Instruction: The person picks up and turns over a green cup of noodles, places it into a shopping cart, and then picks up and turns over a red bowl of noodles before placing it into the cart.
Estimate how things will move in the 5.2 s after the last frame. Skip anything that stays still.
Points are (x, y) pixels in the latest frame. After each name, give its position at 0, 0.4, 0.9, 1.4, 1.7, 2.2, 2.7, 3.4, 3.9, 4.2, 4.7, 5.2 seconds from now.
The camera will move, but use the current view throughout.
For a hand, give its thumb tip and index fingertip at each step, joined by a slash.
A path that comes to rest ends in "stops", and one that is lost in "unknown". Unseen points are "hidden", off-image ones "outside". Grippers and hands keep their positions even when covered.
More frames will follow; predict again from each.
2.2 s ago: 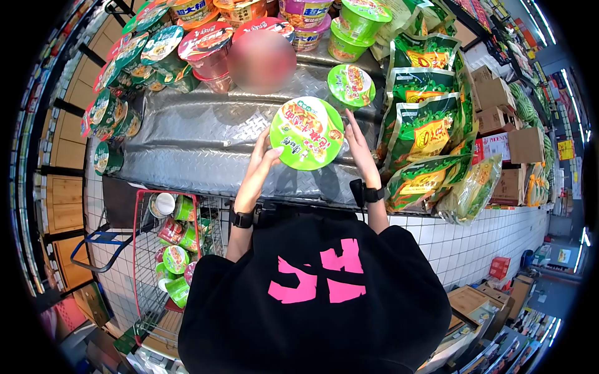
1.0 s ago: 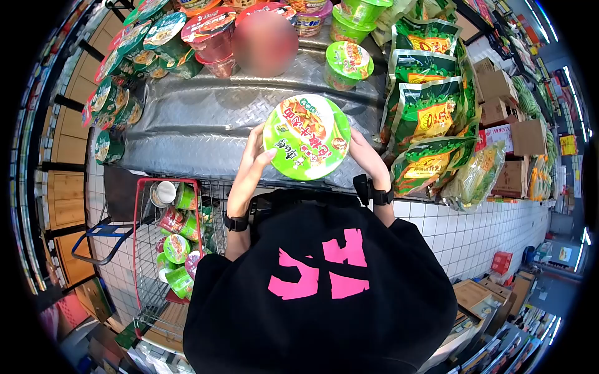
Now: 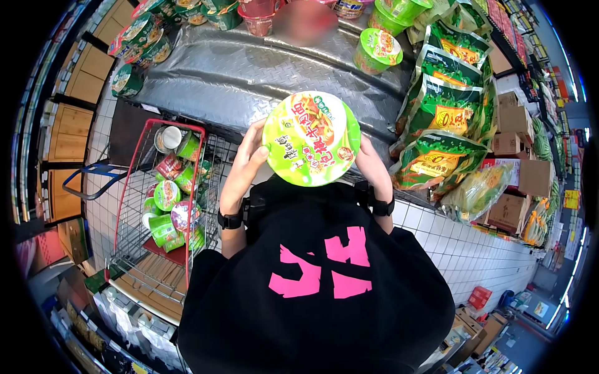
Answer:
green noodle cup: (312, 138) (304, 174) (306, 208) (310, 225) (293, 231) (240, 242) (205, 246) (161, 261) (158, 257) (162, 253) (152, 231) (150, 192)
left hand: (269, 146)/(271, 119) (259, 189)/(263, 155) (261, 228)/(263, 192) (262, 241)/(270, 210) (241, 242)/(256, 222) (187, 248)/(206, 243) (159, 262)/(175, 247) (146, 288)/(142, 267) (149, 280)/(137, 261) (154, 273)/(150, 254) (143, 251)/(146, 241) (134, 207)/(141, 203)
right hand: (345, 135)/(336, 121) (338, 165)/(330, 150) (339, 197)/(331, 179) (341, 218)/(337, 198) (325, 226)/(320, 200) (273, 236)/(266, 210) (239, 236)/(231, 212) (187, 257)/(178, 236) (180, 258)/(172, 238) (182, 260)/(174, 241) (170, 238)/(169, 219) (167, 190)/(170, 181)

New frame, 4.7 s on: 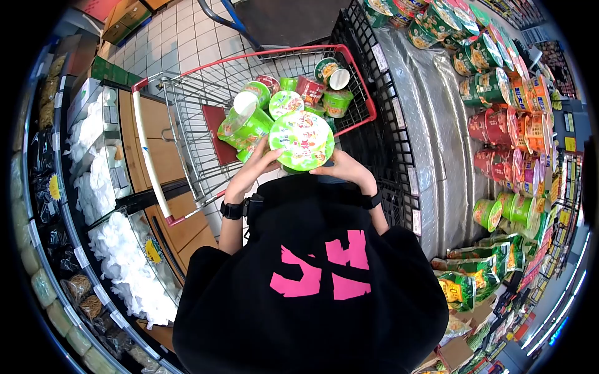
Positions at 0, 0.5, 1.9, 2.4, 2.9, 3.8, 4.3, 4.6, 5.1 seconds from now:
green noodle cup: (301, 142) (320, 112) (306, 124) (312, 123) (319, 120) stops
left hand: (278, 148)/(270, 133) (316, 104)/(301, 100) (302, 120)/(303, 122) (296, 121)/(294, 119) (305, 125)/(307, 121) (288, 138)/(291, 134) (285, 140)/(290, 138) (285, 141)/(290, 139) (301, 143)/(306, 142)
right hand: (313, 170)/(316, 148) (337, 128)/(334, 118) (344, 121)/(345, 117) (341, 126)/(342, 121) (339, 127)/(340, 121) (320, 137)/(330, 123) (318, 156)/(322, 143) (369, 168)/(371, 157) (422, 193)/(421, 183)

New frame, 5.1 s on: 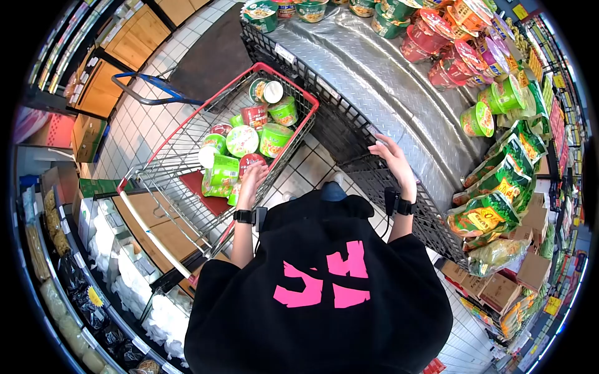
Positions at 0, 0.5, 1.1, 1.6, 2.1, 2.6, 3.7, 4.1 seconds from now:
left hand: (256, 163)/(262, 160) (289, 131)/(292, 125) (345, 118)/(345, 114) (359, 113)/(359, 110) (385, 90)/(385, 87) (408, 72)/(408, 72) (434, 66)/(433, 68) (436, 61)/(432, 64)
right hand: (379, 142)/(376, 134) (408, 134)/(406, 125) (439, 137)/(436, 130) (441, 136)/(438, 130) (451, 133)/(448, 126) (456, 118)/(454, 114) (461, 93)/(459, 92) (470, 88)/(463, 87)

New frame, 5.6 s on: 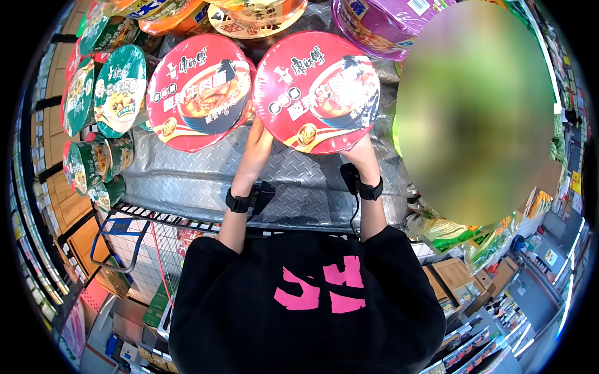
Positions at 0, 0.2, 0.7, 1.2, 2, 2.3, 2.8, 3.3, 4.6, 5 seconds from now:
red noodle bowl: (316, 93) (317, 93) (316, 97) (319, 121) (320, 164) (319, 188) (306, 254) (294, 307) (301, 354) (300, 352)
left hand: (272, 123)/(267, 103) (273, 122)/(268, 103) (275, 124)/(275, 106) (280, 145)/(281, 123) (283, 176)/(270, 149) (279, 198)/(263, 161) (269, 241)/(244, 197) (261, 290)/(243, 256) (265, 334)/(271, 323) (266, 334)/(267, 323)
right hand: (314, 140)/(340, 94) (313, 140)/(337, 96) (315, 142)/(331, 104) (335, 155)/(341, 134) unknown

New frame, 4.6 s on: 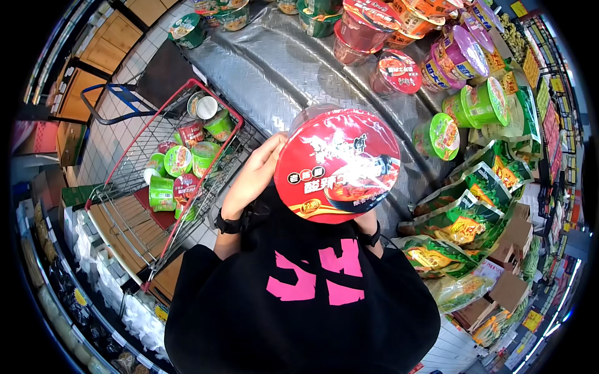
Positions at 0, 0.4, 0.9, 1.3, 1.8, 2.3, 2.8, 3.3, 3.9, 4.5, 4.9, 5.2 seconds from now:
red noodle bowl: (337, 164) (329, 171) (320, 175) (320, 175) (321, 176) (311, 165) (303, 175) (306, 179) (308, 187) (297, 190) (275, 193) (241, 198)
left hand: (285, 146)/(290, 153) (274, 159)/(282, 153) (260, 188)/(274, 138) unknown

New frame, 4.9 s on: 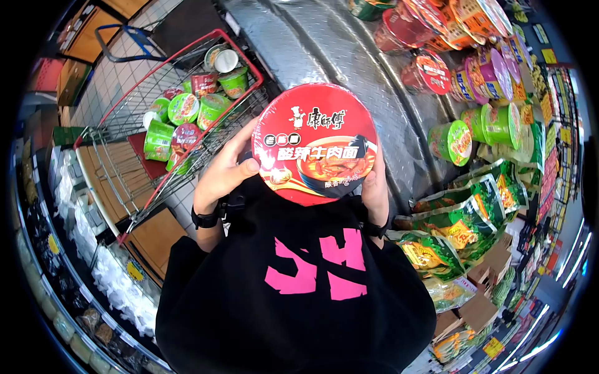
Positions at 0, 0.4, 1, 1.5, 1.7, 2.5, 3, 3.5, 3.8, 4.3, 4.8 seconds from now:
red noodle bowl: (315, 144) (273, 144) (231, 130) (178, 114) (172, 113) (134, 105) (126, 115) (121, 133) (122, 135) (130, 137) (133, 139)
left hand: (257, 164)/(266, 117) (217, 168)/(231, 125) (171, 153)/(201, 112) (127, 141)/(157, 105) unknown
right hand: (369, 173)/(364, 121) (323, 162)/(324, 116) (276, 149)/(292, 104) (204, 125)/(236, 85) (180, 117)/(214, 80) (145, 92)/(156, 77) (157, 78)/(163, 67) (184, 65)/(191, 57) (181, 76)/(188, 68) (182, 88)/(190, 78) (195, 93)/(200, 86)

